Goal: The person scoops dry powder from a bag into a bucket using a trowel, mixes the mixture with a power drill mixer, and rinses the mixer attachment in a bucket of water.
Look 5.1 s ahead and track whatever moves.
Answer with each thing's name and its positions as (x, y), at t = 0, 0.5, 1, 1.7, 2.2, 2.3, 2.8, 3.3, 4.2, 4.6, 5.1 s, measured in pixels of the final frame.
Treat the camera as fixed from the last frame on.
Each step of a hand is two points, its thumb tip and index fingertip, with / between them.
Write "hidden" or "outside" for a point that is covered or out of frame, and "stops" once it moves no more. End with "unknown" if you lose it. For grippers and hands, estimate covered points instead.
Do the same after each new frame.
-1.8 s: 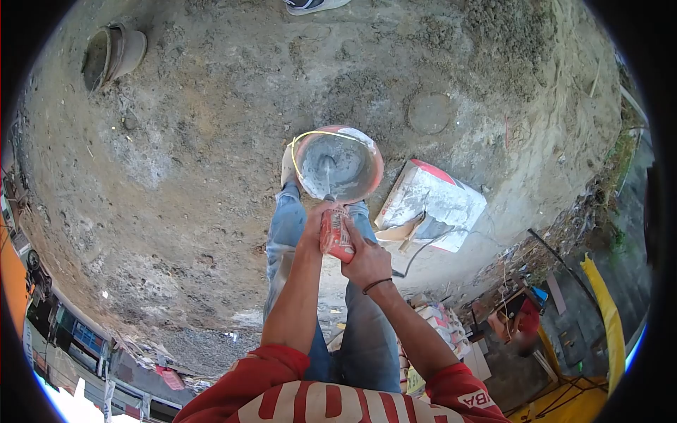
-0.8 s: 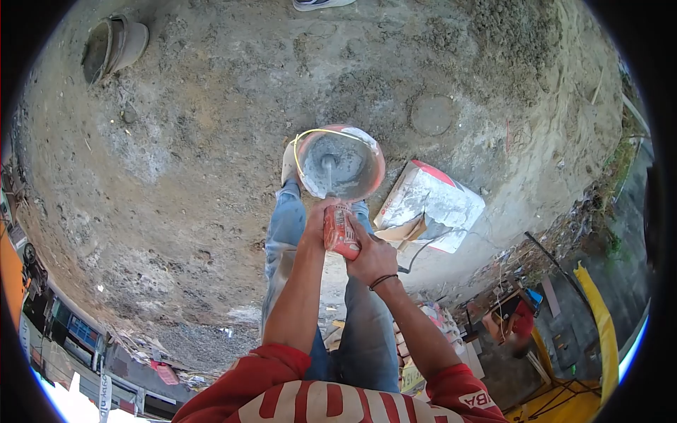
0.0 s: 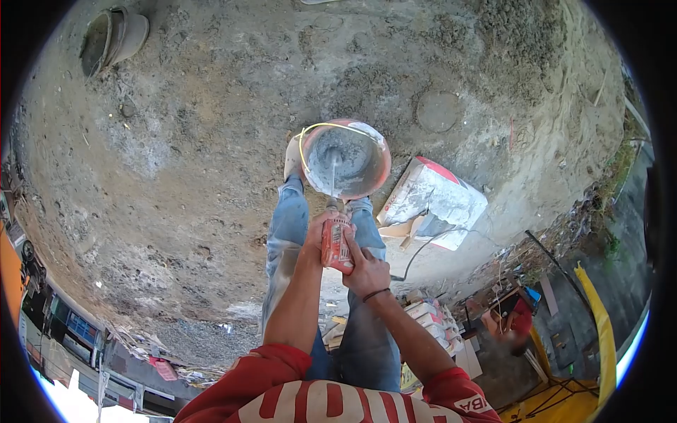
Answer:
red power drill with mixing paddle: (336, 238) (335, 239) (331, 232) (364, 228) (355, 231) (351, 230) (348, 230) (370, 226) (356, 235) stops
left hand: (335, 209)/(347, 218) (334, 211)/(339, 215) (335, 204)/(344, 212) (367, 201)/(372, 203) (356, 204)/(366, 210) (354, 202)/(364, 209) (347, 202)/(359, 207) (367, 196)/(374, 198) (355, 209)/(363, 210) stops
right hand: (347, 266)/(350, 231) (348, 268)/(346, 234) (339, 261)/(341, 228) (368, 259)/(382, 221) (359, 263)/(371, 224) (358, 262)/(369, 222) (356, 262)/(364, 221) (376, 252)/(387, 219) (360, 266)/(372, 231) stops

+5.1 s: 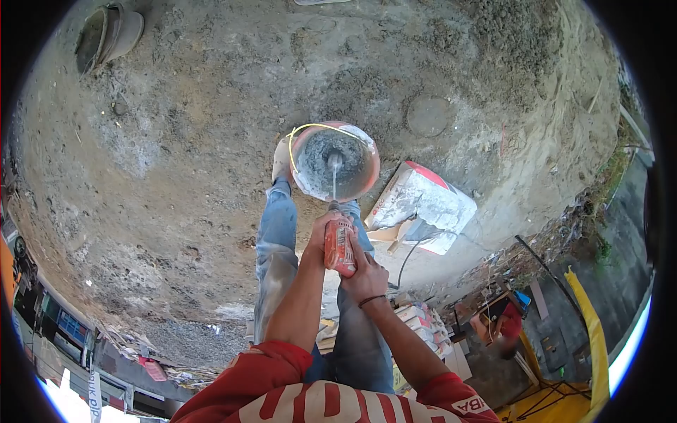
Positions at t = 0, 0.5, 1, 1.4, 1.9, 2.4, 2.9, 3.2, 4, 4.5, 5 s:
red power drill with mixing paddle: (337, 239) (335, 233) (348, 223) (377, 203) (386, 200) (398, 207) (390, 224) (380, 224) (363, 238) (409, 210) (365, 234)
left hand: (337, 211)/(345, 213) (336, 205)/(347, 210) (346, 195)/(353, 199) (401, 221)/(396, 209) (407, 193)/(401, 194) (418, 199)/(408, 200) (406, 220)/(402, 219) (396, 228)/(391, 222) (375, 246)/(376, 234) (430, 209)/(418, 206) (383, 242)/(381, 233)
right hand: (344, 270)/(353, 235) (343, 265)/(349, 231) (348, 254)/(364, 220) (368, 231)/(375, 230) (379, 221)/(386, 220) (397, 223)/(408, 203) (389, 238)/(396, 214) (377, 246)/(389, 215) (353, 264)/(374, 232) (399, 231)/(400, 223) (358, 255)/(373, 232)

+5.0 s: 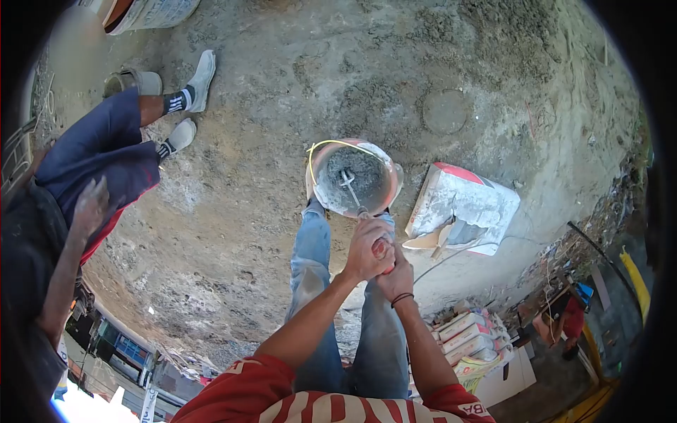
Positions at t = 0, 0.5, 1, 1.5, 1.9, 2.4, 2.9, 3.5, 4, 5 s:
red power drill with mixing paddle: (377, 242) (349, 252) (341, 259) (349, 264) (344, 268) (343, 265) (344, 263) (345, 271) (343, 270) (339, 259)
left hand: (391, 248)/(388, 240) (355, 250)/(344, 244) (347, 258)/(334, 256) (353, 255)/(349, 261) (341, 263)/(342, 273) (342, 252)/(341, 264) (345, 250)/(343, 262) (356, 253)/(354, 264) (353, 254)/(351, 261) (354, 243)/(344, 250)
right hand: (375, 264)/(389, 240) (350, 277)/(362, 251) (356, 282)/(361, 257) (345, 292)/(355, 264) (339, 301)/(348, 269) (341, 306)/(350, 274) (346, 308)/(351, 273) (349, 305)/(351, 271) (343, 299)/(350, 271) (348, 286)/(350, 257)

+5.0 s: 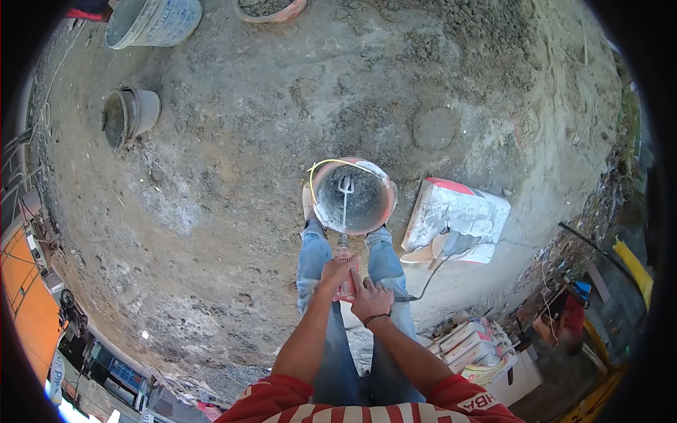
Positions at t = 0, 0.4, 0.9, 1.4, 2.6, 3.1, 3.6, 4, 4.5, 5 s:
red power drill with mixing paddle: (344, 273) (357, 264) (371, 262) (356, 259) (363, 263) (359, 259) (367, 257) (370, 263) (364, 270) (351, 262)
left hand: (357, 257)/(347, 264) (358, 243)/(366, 243) (372, 241)/(378, 242) (356, 239)/(362, 241) (362, 246)/(368, 248) (354, 237)/(362, 238) (366, 234)/(372, 235) (370, 240)/(376, 242) (364, 248)/(369, 250) (352, 239)/(357, 239)
right hand: (354, 298)/(355, 269) (366, 289)/(370, 255) (376, 286)/(385, 251) (362, 287)/(369, 253) (367, 291)/(376, 257) (367, 285)/(371, 251) (375, 282)/(381, 248) (376, 287)/(384, 253) (369, 293)/(378, 261) (359, 287)/(364, 254)

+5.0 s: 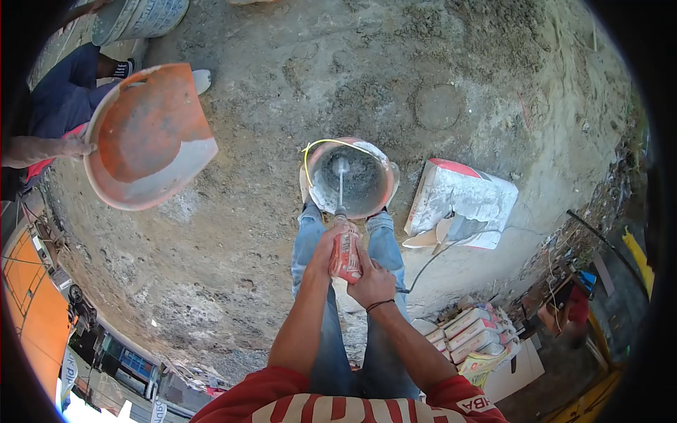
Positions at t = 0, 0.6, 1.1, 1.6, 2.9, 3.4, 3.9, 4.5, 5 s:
red power drill with mixing paddle: (345, 251) (359, 245) (363, 245) (373, 239) (378, 265) (377, 258) (366, 252) (363, 250) (361, 263)
left hand: (346, 226)/(352, 226) (354, 223)/(361, 221) (356, 223)/(365, 222) (364, 215)/(373, 215) (378, 248)/(382, 243) (374, 237)/(379, 235) (365, 228)/(372, 229) (359, 225)/(370, 228) (356, 241)/(368, 239)
right hand: (354, 277)/(359, 242) (368, 273)/(371, 235) (377, 271)/(374, 232) (391, 268)/(385, 225) (386, 290)/(394, 260) (387, 287)/(393, 253) (377, 280)/(381, 245) (376, 278)/(377, 239) (376, 288)/(373, 250)

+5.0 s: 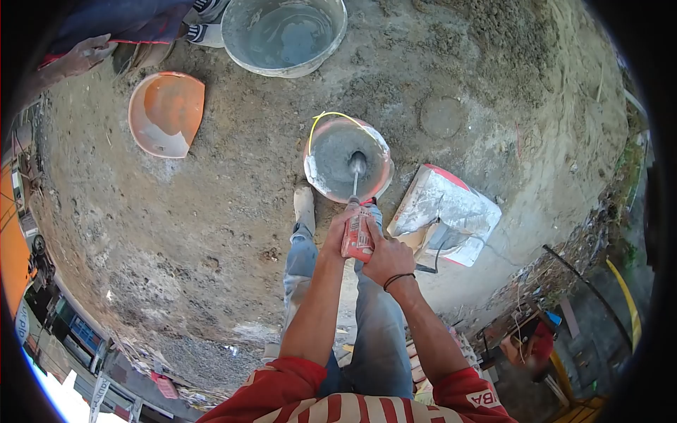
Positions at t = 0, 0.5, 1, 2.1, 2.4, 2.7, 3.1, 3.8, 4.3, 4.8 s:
red power drill with mixing paddle: (357, 231) (347, 236) (335, 227) (343, 221) (348, 222) (346, 229) (362, 220) (347, 223) (344, 224) (355, 214)
left hand: (356, 207)/(366, 208) (346, 213)/(353, 213) (331, 203)/(343, 205) (346, 196)/(353, 196) (349, 198)/(357, 198) (346, 204)/(355, 202) (364, 198)/(366, 200) (343, 201)/(352, 199) (339, 200)/(349, 198) (355, 188)/(360, 191)
right hand: (369, 259)/(372, 218) (361, 263)/(360, 223) (352, 256)/(347, 214) (356, 246)/(358, 207) (357, 250)/(361, 211) (354, 254)/(358, 215) (366, 247)/(370, 210) (365, 246)/(355, 209) (356, 248)/(350, 210) (366, 237)/(363, 198)

